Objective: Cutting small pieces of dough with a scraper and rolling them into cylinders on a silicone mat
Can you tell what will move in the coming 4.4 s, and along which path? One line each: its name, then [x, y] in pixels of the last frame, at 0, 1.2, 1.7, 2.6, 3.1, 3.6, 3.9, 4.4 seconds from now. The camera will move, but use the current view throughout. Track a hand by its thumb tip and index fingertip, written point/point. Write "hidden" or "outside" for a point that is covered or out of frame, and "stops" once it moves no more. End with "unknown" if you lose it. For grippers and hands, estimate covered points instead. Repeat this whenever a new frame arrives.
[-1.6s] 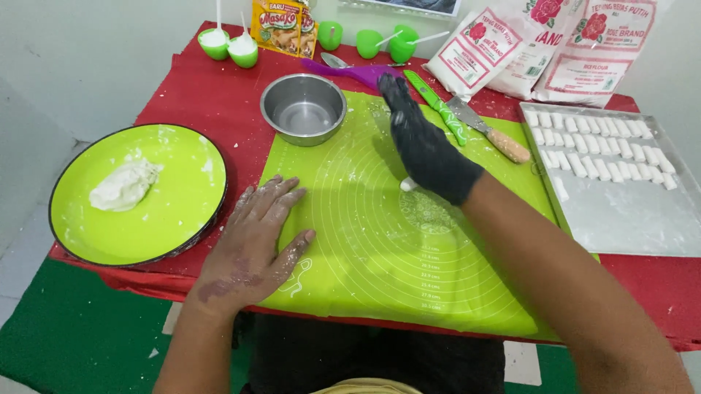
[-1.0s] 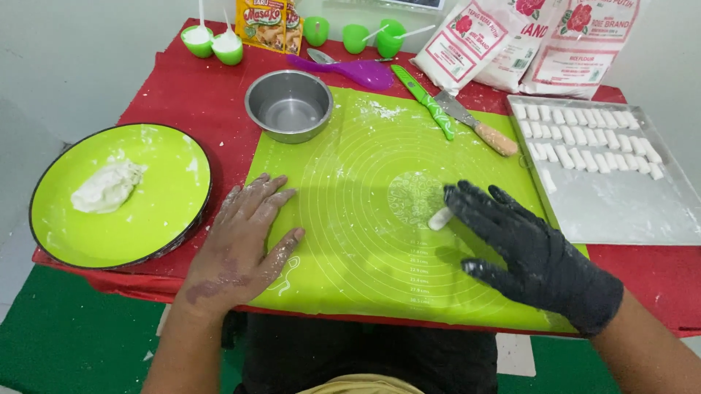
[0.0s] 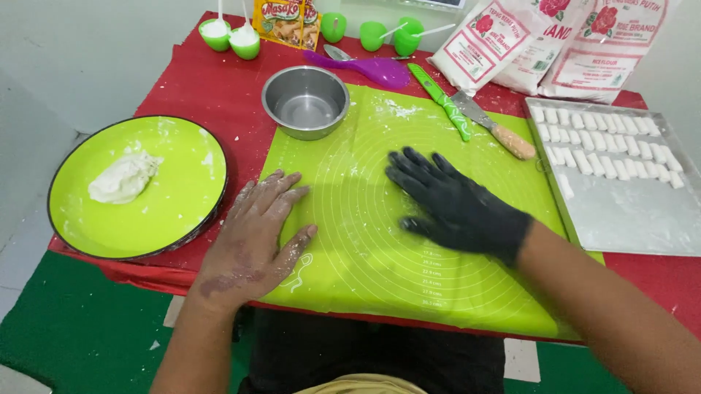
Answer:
white dough roll: hidden [394, 169] [442, 209] [398, 169] [426, 200] [420, 194] [417, 191] [411, 185]
right hand: [401, 221]/[387, 166] [363, 136]/[361, 92] [473, 262]/[452, 209] [363, 96]/[363, 56] [439, 275]/[420, 211] [385, 218]/[383, 160] [349, 123]/[353, 84] [394, 226]/[382, 169]

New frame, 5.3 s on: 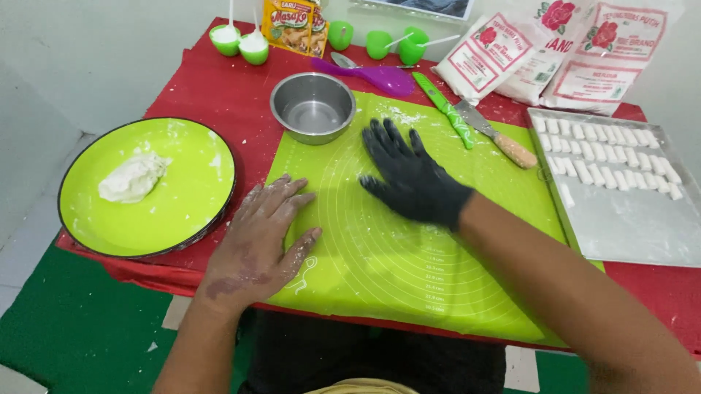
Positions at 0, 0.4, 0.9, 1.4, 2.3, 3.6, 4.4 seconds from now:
white dough roll: [405, 178] [398, 172] [428, 199] [423, 194] [415, 185] [408, 175] [424, 177]
right hand: [361, 177]/[362, 130] [366, 123]/[364, 81] [446, 263]/[424, 201] [382, 207]/[381, 150] [418, 253]/[398, 192] [375, 87]/[378, 49] [485, 140]/[490, 119]

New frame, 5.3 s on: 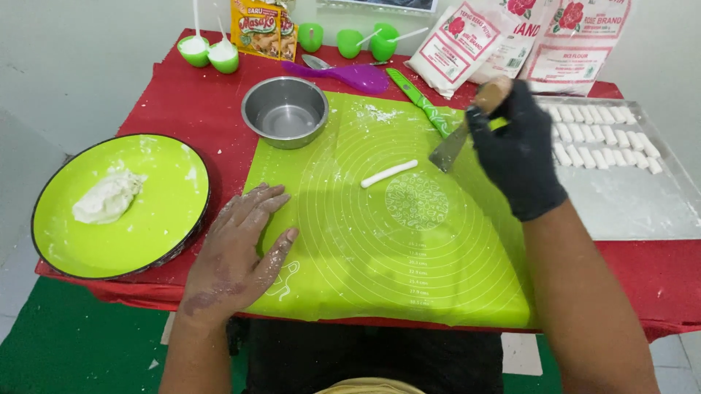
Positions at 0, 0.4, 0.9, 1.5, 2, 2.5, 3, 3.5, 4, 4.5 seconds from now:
metal scraper with wooden handle: [471, 120] [474, 115] [452, 123] [441, 129] [429, 128] [498, 100] [398, 145] [385, 152] [375, 147] [422, 132]
right hand: [472, 107]/[481, 100] [467, 117]/[465, 112] [444, 122]/[443, 126] [434, 128]/[434, 132] [422, 129]/[430, 141] [486, 97]/[490, 100] [391, 147]/[389, 149] [377, 152]/[382, 157] [369, 150]/[376, 159] [411, 135]/[407, 127]

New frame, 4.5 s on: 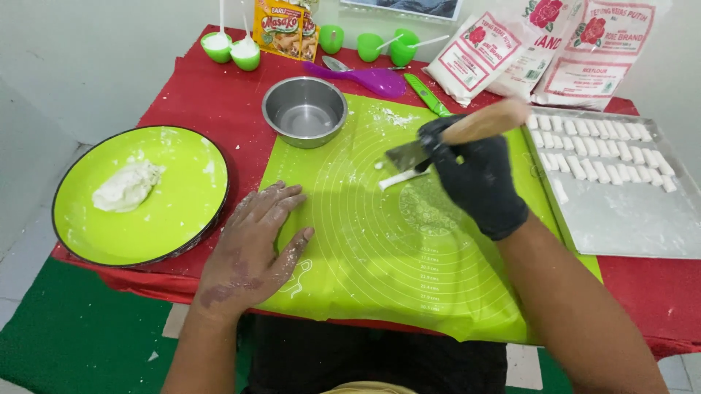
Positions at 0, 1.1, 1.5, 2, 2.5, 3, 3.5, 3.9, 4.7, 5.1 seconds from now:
metal scraper with wooden handle: [444, 138] [451, 134] [446, 134] [439, 137] [439, 137] [428, 139] [427, 141] [418, 145] [411, 147] [438, 130]
right hand: [431, 140]/[427, 131] [444, 134]/[441, 138] [438, 134]/[445, 147] [431, 136]/[439, 145] [430, 136]/[436, 145] [419, 139]/[428, 155] [420, 140]/[423, 147] [410, 143]/[414, 148] [402, 146]/[409, 156] [428, 125]/[430, 139]

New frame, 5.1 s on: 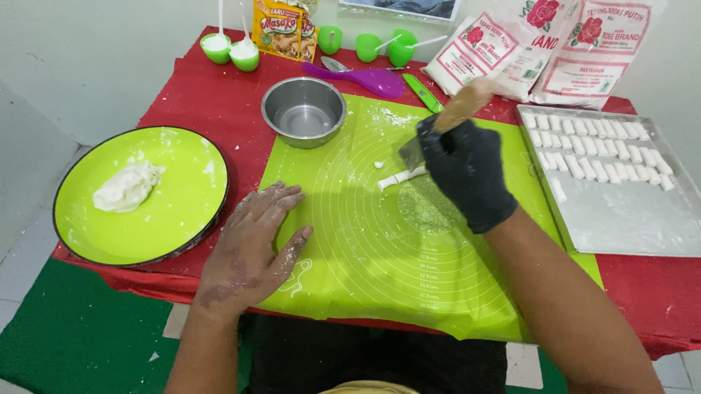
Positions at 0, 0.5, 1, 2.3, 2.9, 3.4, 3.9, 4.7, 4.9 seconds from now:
metal scraper with wooden handle: [437, 129] [474, 119] [494, 115] [471, 115] [486, 110] stops
small white dough bit: hidden hidden [442, 161] [412, 152] [407, 160] [399, 163] hidden hidden hidden
small white dough bit: [379, 164] [379, 164] [379, 164] hidden [395, 159] hidden hidden hidden hidden
left hand: [306, 229]/[302, 196] [305, 230]/[302, 197] [352, 207]/[356, 177] [399, 155]/[414, 149] [393, 155]/[404, 156] [396, 161]/[401, 161] [399, 155]/[398, 156] [398, 150]/[396, 151] [404, 129]/[398, 128]
right hand: [427, 124]/[429, 139] [462, 119]/[468, 118] [485, 114]/[492, 116] [459, 112]/[467, 115] [472, 106]/[479, 107] [474, 103]/[482, 106] [476, 109]/[485, 111] stops

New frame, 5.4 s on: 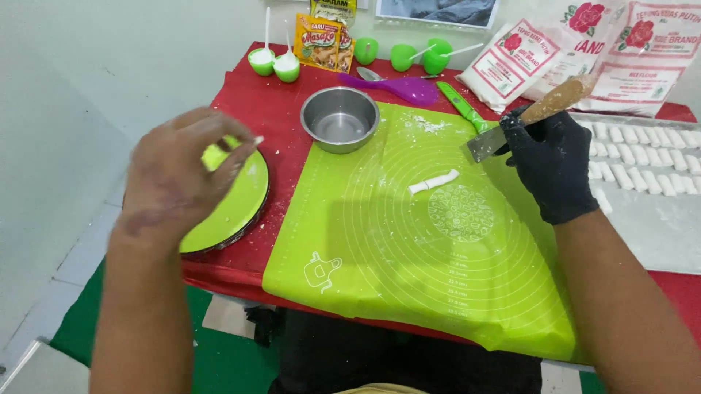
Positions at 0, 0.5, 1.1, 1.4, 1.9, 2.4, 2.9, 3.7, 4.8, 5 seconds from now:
metal scraper with wooden handle: [520, 120] [521, 122] [514, 132] [512, 130] [508, 133] [512, 131] [508, 132] [501, 140] stops
small white dough bit: [259, 140] [249, 167] [239, 197] stops
left hand: [254, 148]/[247, 144] [250, 163]/[247, 155] [455, 160]/[452, 153] [463, 150]/[460, 150] [456, 146]/[456, 150] [451, 146]/[454, 153] [452, 148]/[454, 153] [453, 128]/[460, 137] [463, 145]/[466, 152] [461, 146]/[461, 153]
right hand: [508, 117]/[513, 118] [507, 119]/[510, 120] [496, 133]/[502, 134] [491, 132]/[498, 136] [489, 136]/[494, 139] [493, 130]/[498, 135] [489, 131]/[493, 137] [477, 143]/[481, 148] [482, 137]/[484, 141] [481, 139]/[485, 142]

